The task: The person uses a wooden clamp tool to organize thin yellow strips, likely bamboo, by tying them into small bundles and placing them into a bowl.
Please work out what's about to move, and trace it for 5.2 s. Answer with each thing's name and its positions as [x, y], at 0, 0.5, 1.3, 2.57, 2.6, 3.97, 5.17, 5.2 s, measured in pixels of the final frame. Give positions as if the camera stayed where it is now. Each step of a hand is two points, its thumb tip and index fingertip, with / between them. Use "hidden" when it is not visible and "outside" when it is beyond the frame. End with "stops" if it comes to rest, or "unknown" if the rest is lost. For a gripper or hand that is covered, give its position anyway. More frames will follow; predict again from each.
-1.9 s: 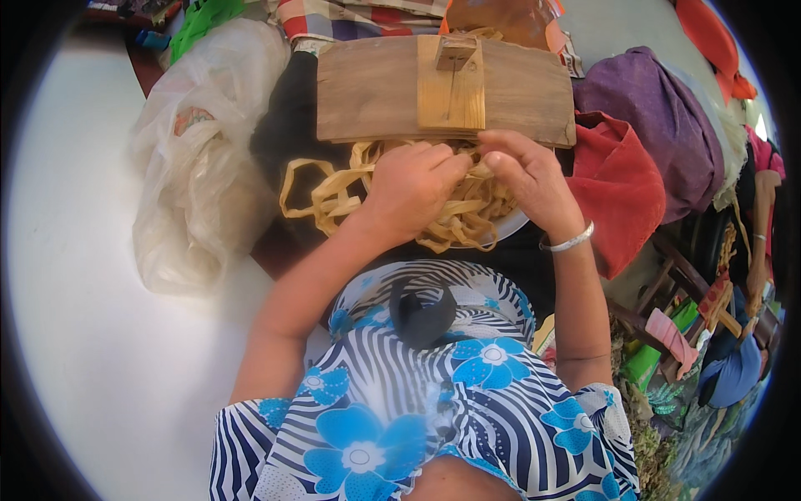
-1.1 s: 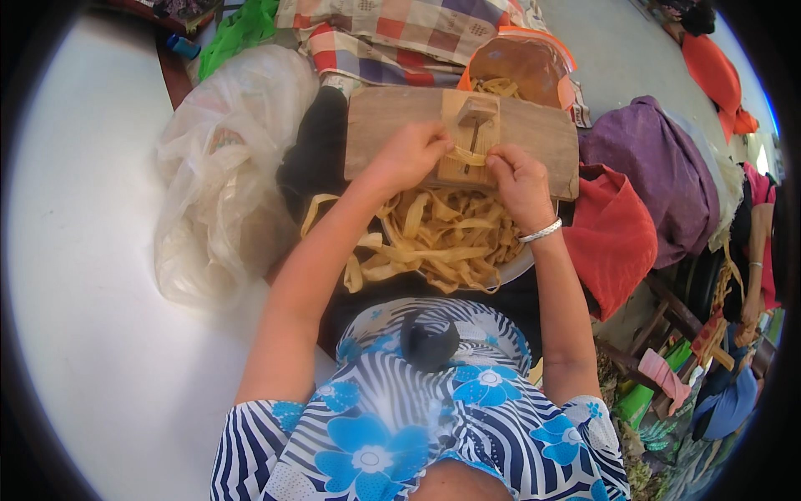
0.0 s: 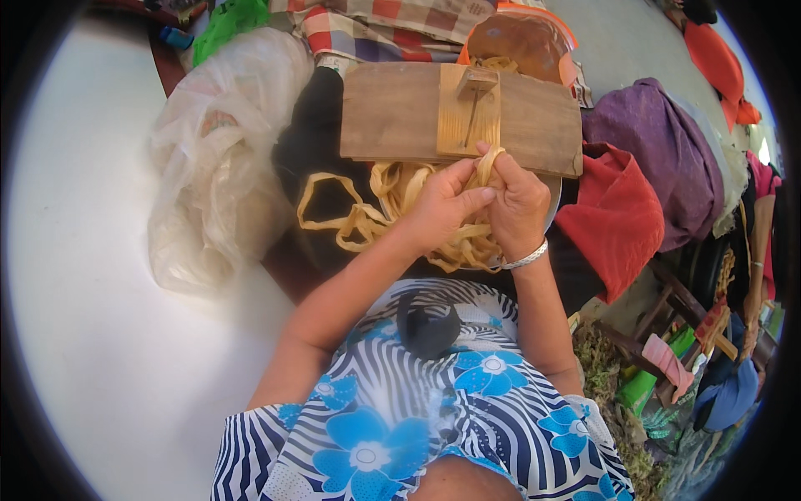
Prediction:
long thin yellow strip: [486, 167] [488, 182] [492, 209] [485, 190] [484, 189] [492, 181] [485, 170] [488, 172]
left hand: [492, 188]/[501, 173] [489, 210]/[489, 210] [473, 213]/[485, 198] [481, 186]/[474, 183] [481, 184]/[475, 181] [485, 190]/[479, 189] [478, 190]/[487, 166] [479, 181]/[487, 155]
right hand: [489, 169]/[484, 151] [490, 183]/[493, 182] [486, 206]/[469, 210] [501, 183]/[494, 171] [500, 184]/[491, 176] [500, 165]/[510, 180] [487, 176]/[468, 174] [489, 170]/[467, 162]

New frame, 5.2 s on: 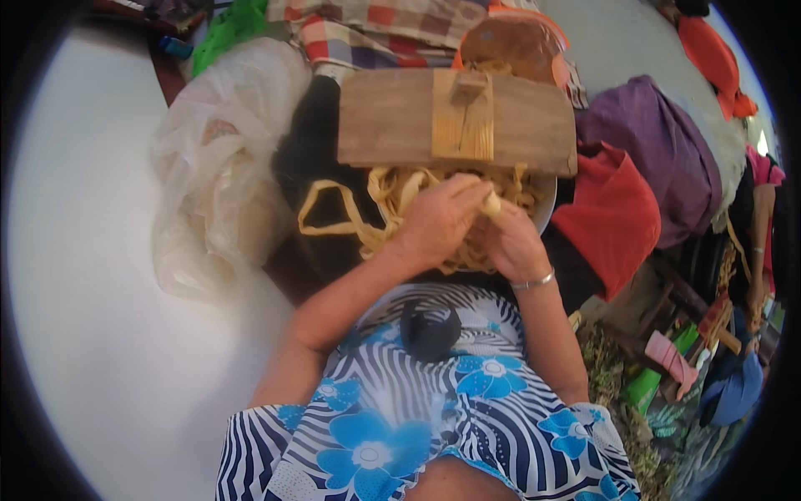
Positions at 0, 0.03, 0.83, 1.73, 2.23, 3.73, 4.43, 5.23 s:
long thin yellow strip: [491, 203] [494, 205] [498, 230] [454, 155] [488, 218] [496, 217] [488, 228] [469, 171]
left hand: [483, 222]/[492, 200] [484, 214]/[493, 189] [469, 236]/[472, 226] [449, 150]/[443, 149] [480, 220]/[482, 226] [488, 213]/[483, 206] [467, 224]/[466, 223] [453, 159]/[446, 162]
right hand: [492, 209]/[474, 206] [494, 203]/[474, 194] [532, 211]/[525, 192] [512, 176]/[511, 169] [505, 214]/[511, 220] [497, 226]/[496, 217] [505, 238]/[505, 242] [498, 176]/[499, 172]

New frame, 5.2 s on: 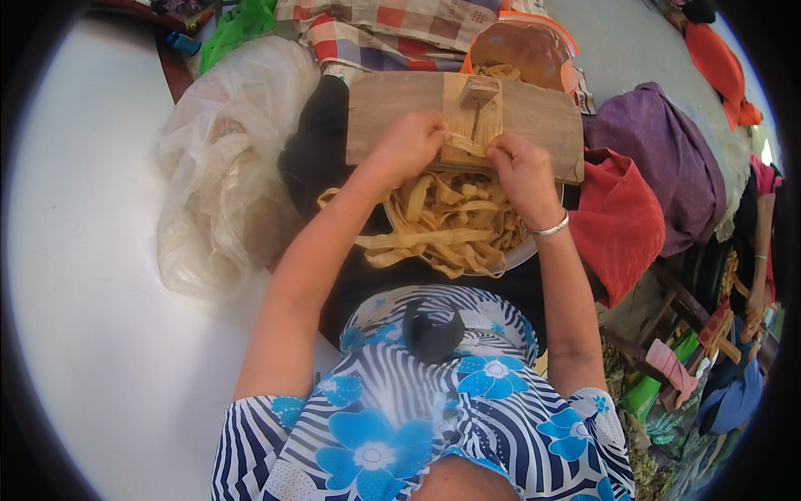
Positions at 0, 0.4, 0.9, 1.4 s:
long thin yellow strip: [466, 145] [468, 157] [439, 125] [459, 216]
left hand: [448, 134]/[442, 137] [446, 142]/[435, 143] [430, 125]/[422, 130] [464, 182]/[454, 187]
right hand: [496, 150]/[497, 146] [503, 162]/[505, 162] [506, 158]/[509, 156] [472, 223]/[474, 225]

